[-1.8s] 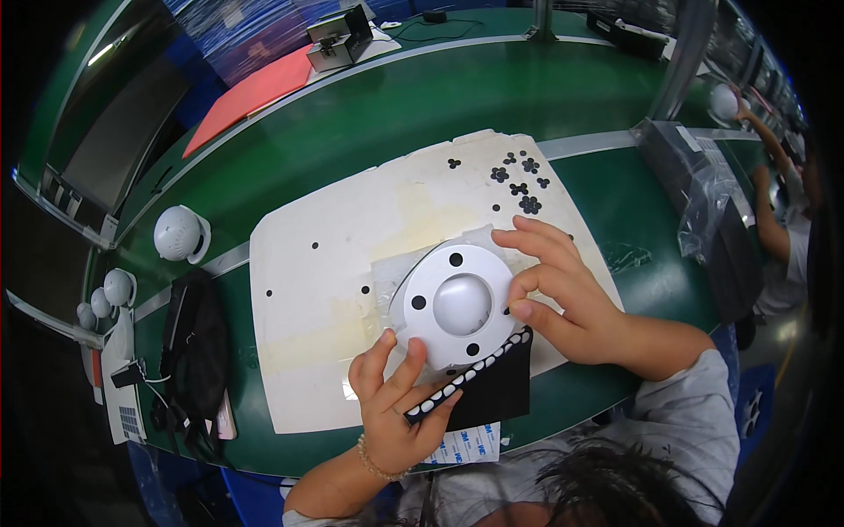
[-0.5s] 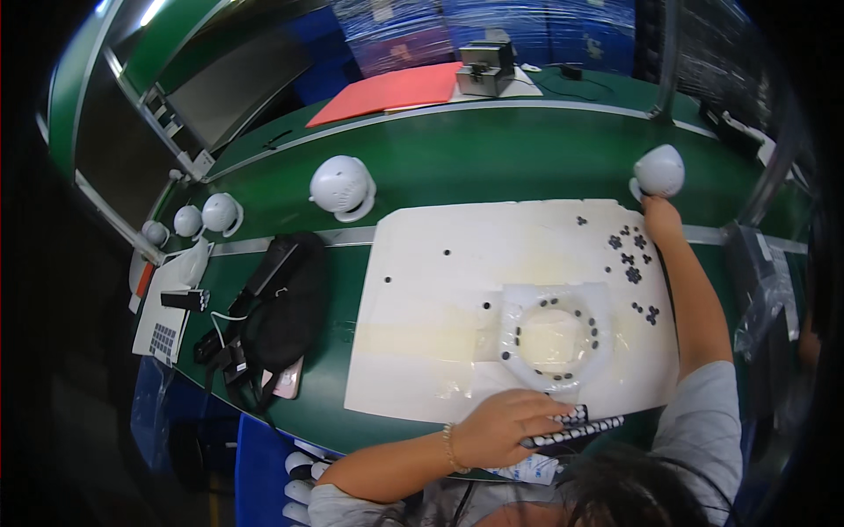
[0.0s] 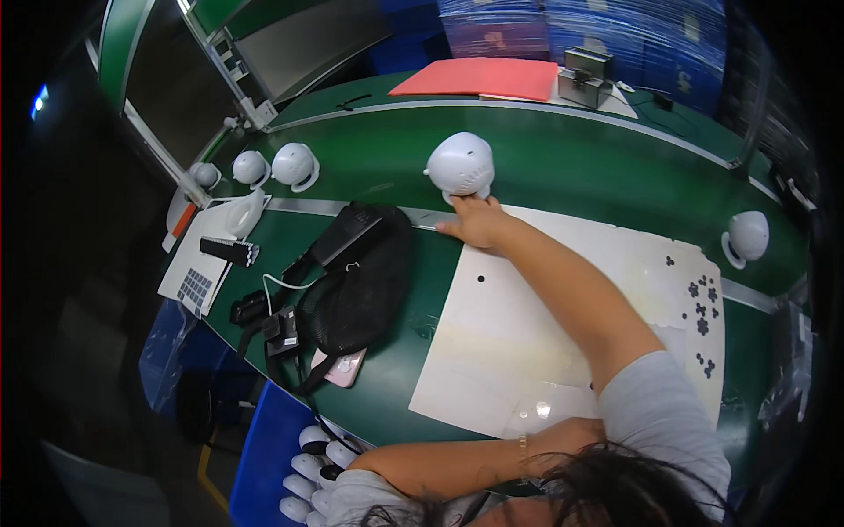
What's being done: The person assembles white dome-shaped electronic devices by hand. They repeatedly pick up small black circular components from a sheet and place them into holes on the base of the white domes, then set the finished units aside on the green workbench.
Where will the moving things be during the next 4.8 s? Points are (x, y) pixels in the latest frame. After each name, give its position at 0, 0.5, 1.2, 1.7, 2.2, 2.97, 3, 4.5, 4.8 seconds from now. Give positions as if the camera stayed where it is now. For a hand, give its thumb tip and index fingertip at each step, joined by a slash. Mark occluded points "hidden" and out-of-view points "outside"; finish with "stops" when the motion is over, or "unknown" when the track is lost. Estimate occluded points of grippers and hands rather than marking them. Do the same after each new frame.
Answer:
white dome device: (460, 166) (623, 247) (678, 372) (678, 372) (678, 372) (689, 372) (688, 371) (689, 362) (683, 362)
black sheet of round adhesive pads: (624, 464) (620, 463) (631, 428) (634, 433) (632, 441) (634, 450) (632, 448) stops
left hand: (593, 462)/(609, 448) (598, 469)/(622, 450) (601, 429)/(596, 422) (592, 433)/(596, 423) (596, 440)/(603, 429) (600, 449)/(615, 436) (599, 450)/(613, 437) (606, 449)/(612, 436) (606, 448)/(615, 433)
right hand: (438, 230)/(448, 207) (640, 205)/(634, 217) (664, 431)/(685, 394) (686, 430)/(695, 422) (670, 433)/(676, 429) (699, 365)/(733, 305) (699, 356)/(728, 293) (667, 373)/(681, 333) (668, 391)/(667, 372)

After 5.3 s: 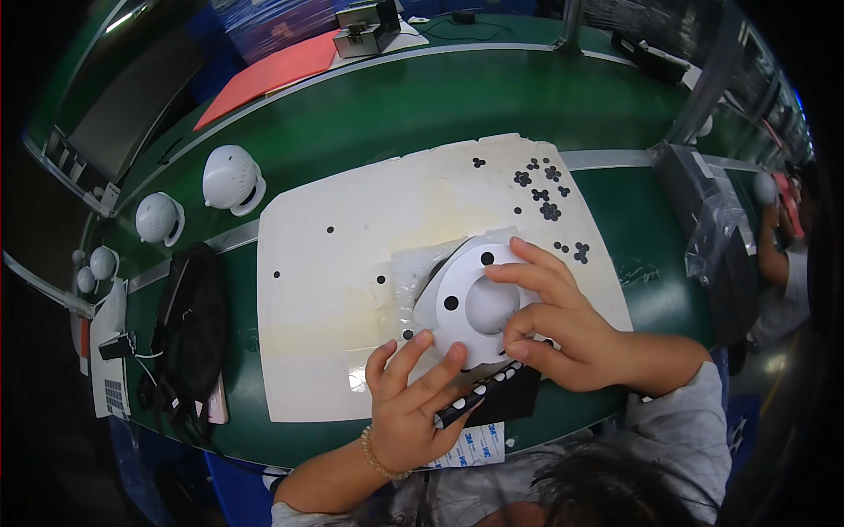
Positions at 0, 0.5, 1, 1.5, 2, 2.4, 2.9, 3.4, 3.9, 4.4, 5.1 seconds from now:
white dome device: (475, 300) (484, 297) (487, 297) (492, 296) (491, 297) (490, 297) (575, 95) (671, 108) stops
white dome device: (232, 179) (232, 179) (232, 179) (232, 179) (232, 179) (232, 179) (232, 179) (369, 91) (459, 298) (468, 298) (468, 298)
black sheet of round adhesive pads: (496, 397) (497, 393) (484, 403) (501, 387) (501, 388) (499, 389) (494, 391) (492, 389) (495, 398) (467, 416) (454, 417)
left hand: (462, 402)/(462, 384) (467, 397)/(465, 382) (466, 396)/(464, 384) (467, 398)/(463, 385) (461, 401)/(461, 384) (463, 401)/(459, 388) (463, 398)/(460, 369) (459, 395)/(454, 375) (458, 408)/(457, 392) (454, 405)/(449, 392) (446, 408)/(445, 391)
right hand: (515, 350)/(518, 345) (523, 381)/(522, 350) (506, 388)/(506, 372) (545, 314)/(544, 302) (543, 318)/(541, 301) (533, 300)/(518, 289) (556, 141)/(552, 133) (379, 156)/(384, 132) (490, 246)/(482, 247) (486, 403)/(482, 396) (470, 422)/(440, 407)

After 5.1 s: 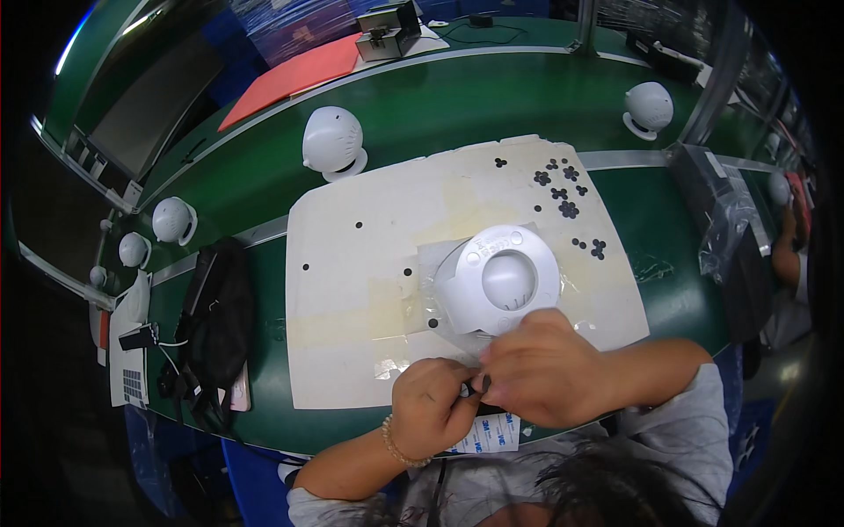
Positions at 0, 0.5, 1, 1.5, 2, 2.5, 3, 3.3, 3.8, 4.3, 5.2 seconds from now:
white dome device: (496, 281) (496, 281) (496, 281) (499, 290) (497, 287) (493, 289) (485, 290) (475, 293) (481, 293) (483, 290) (493, 290)
black sheet of round adhesive pads: (483, 397) (487, 391) (510, 379) (522, 385) (521, 384) (518, 387) (517, 391) (514, 390) (516, 390) (515, 394) (522, 387)
left hand: (473, 392)/(474, 373) (476, 385)/(480, 369) (476, 389)/(468, 380) (489, 392)/(472, 387) (488, 394)/(468, 391) (483, 396)/(463, 393) (479, 399)/(470, 383) (477, 400)/(469, 386) (478, 394)/(466, 386) (481, 389)/(460, 389) (477, 389)/(453, 396)
right hand: (499, 400)/(474, 380) (511, 402)/(491, 393) (509, 426)/(478, 417) (541, 256)/(531, 182) (539, 257)/(535, 182) (533, 266)/(529, 190) (499, 285)/(474, 226) (494, 287)/(461, 233) (522, 324)/(517, 314) (513, 346)/(516, 336) (551, 312)/(551, 305)

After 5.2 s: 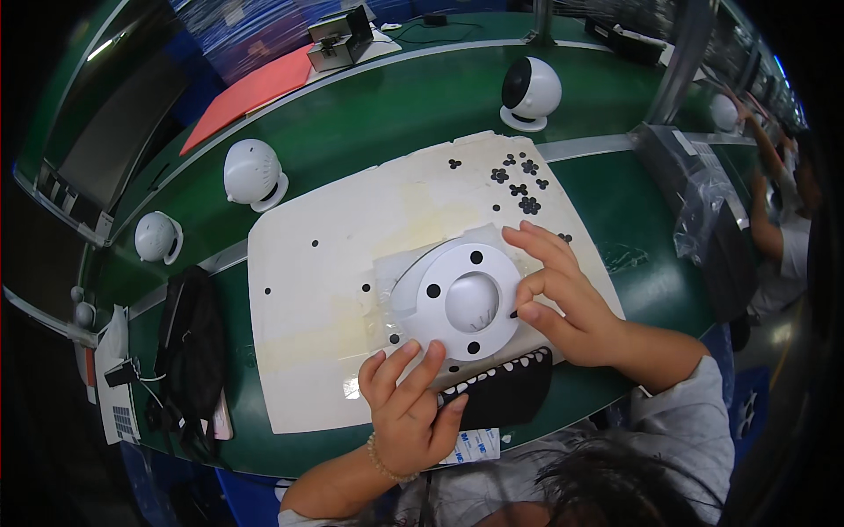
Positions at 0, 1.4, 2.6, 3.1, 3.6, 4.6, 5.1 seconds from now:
white dome device: (456, 298) (449, 150) (610, 72) stops
white dome device: (530, 92) (530, 92) (437, 297) (414, 322) (414, 322) (396, 339) (375, 345)
black sheet of round adhesive pads: (502, 390) (492, 408) (470, 406) (430, 409) (426, 399) (435, 408) (420, 414)
left hand: (457, 397)/(433, 407) (456, 419)/(445, 403) (438, 424)/(447, 398) (409, 413)/(404, 395) (396, 408)/(391, 395) (395, 429)/(405, 406) (389, 436)/(392, 411)
right hand: (524, 312)/(523, 304) (492, 143)/(476, 141) (455, 248)/(437, 221) (471, 401)/(447, 363) (490, 383)/(474, 364) (439, 289)/(424, 195) (422, 310)/(382, 265)

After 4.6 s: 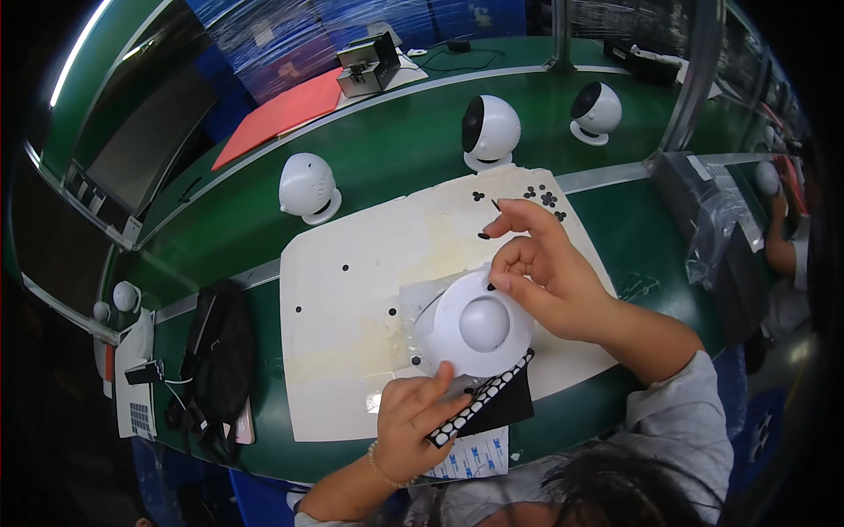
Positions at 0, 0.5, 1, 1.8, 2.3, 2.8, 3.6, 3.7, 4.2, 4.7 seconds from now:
white dome device: (473, 324) (456, 330) (450, 333) (457, 332) (451, 336) (424, 345) (436, 335) (438, 334) (439, 333) (451, 330)
white dome device: (489, 132) (489, 132) (489, 132) (556, 119) (640, 214) (629, 212) stops
black sheet of round adhesive pads: (491, 401) (477, 407) (476, 406) (473, 405) (469, 409) (463, 412) (469, 413) (470, 412) (473, 412) (475, 406)
right hand: (507, 283)/(498, 206) (492, 302)/(472, 257) (476, 296)/(467, 201) (551, 110)/(598, 93) (648, 218)/(686, 176) (436, 328)/(411, 261) (477, 375)/(474, 370) (477, 376)/(475, 371) (477, 377)/(475, 371) (498, 225)/(524, 161)

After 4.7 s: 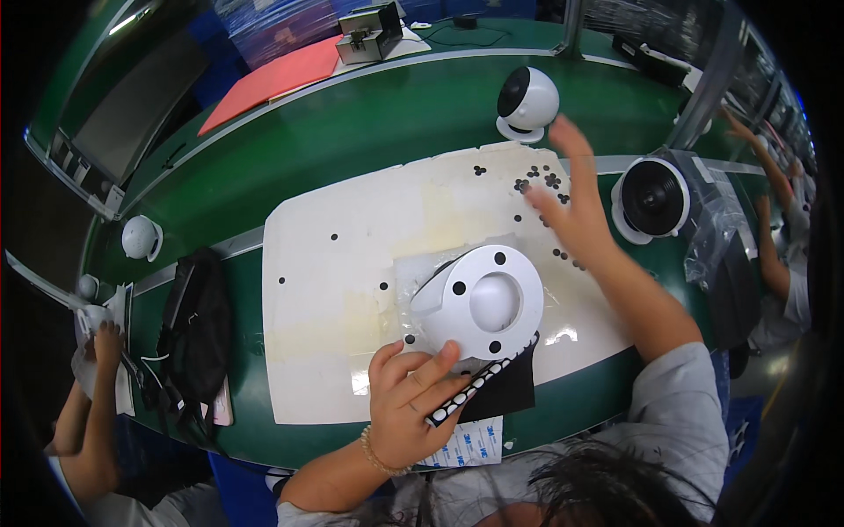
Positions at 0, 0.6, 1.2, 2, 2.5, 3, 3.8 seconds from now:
white dome device: (479, 302) (477, 303) (476, 303) (470, 300) (473, 302) (471, 302) (478, 101)
white dome device: (527, 103) (577, 143) (608, 186) stops
black sheet of round adhesive pads: (494, 386) (495, 386) (492, 392) (470, 399) (490, 389) stops
right hand: (527, 196)/(558, 134) (594, 148)/(612, 122) (510, 351)/(499, 326) (503, 394)/(502, 389) (535, 323)/(531, 314) (533, 334)/(531, 317) (472, 146)/(468, 135)

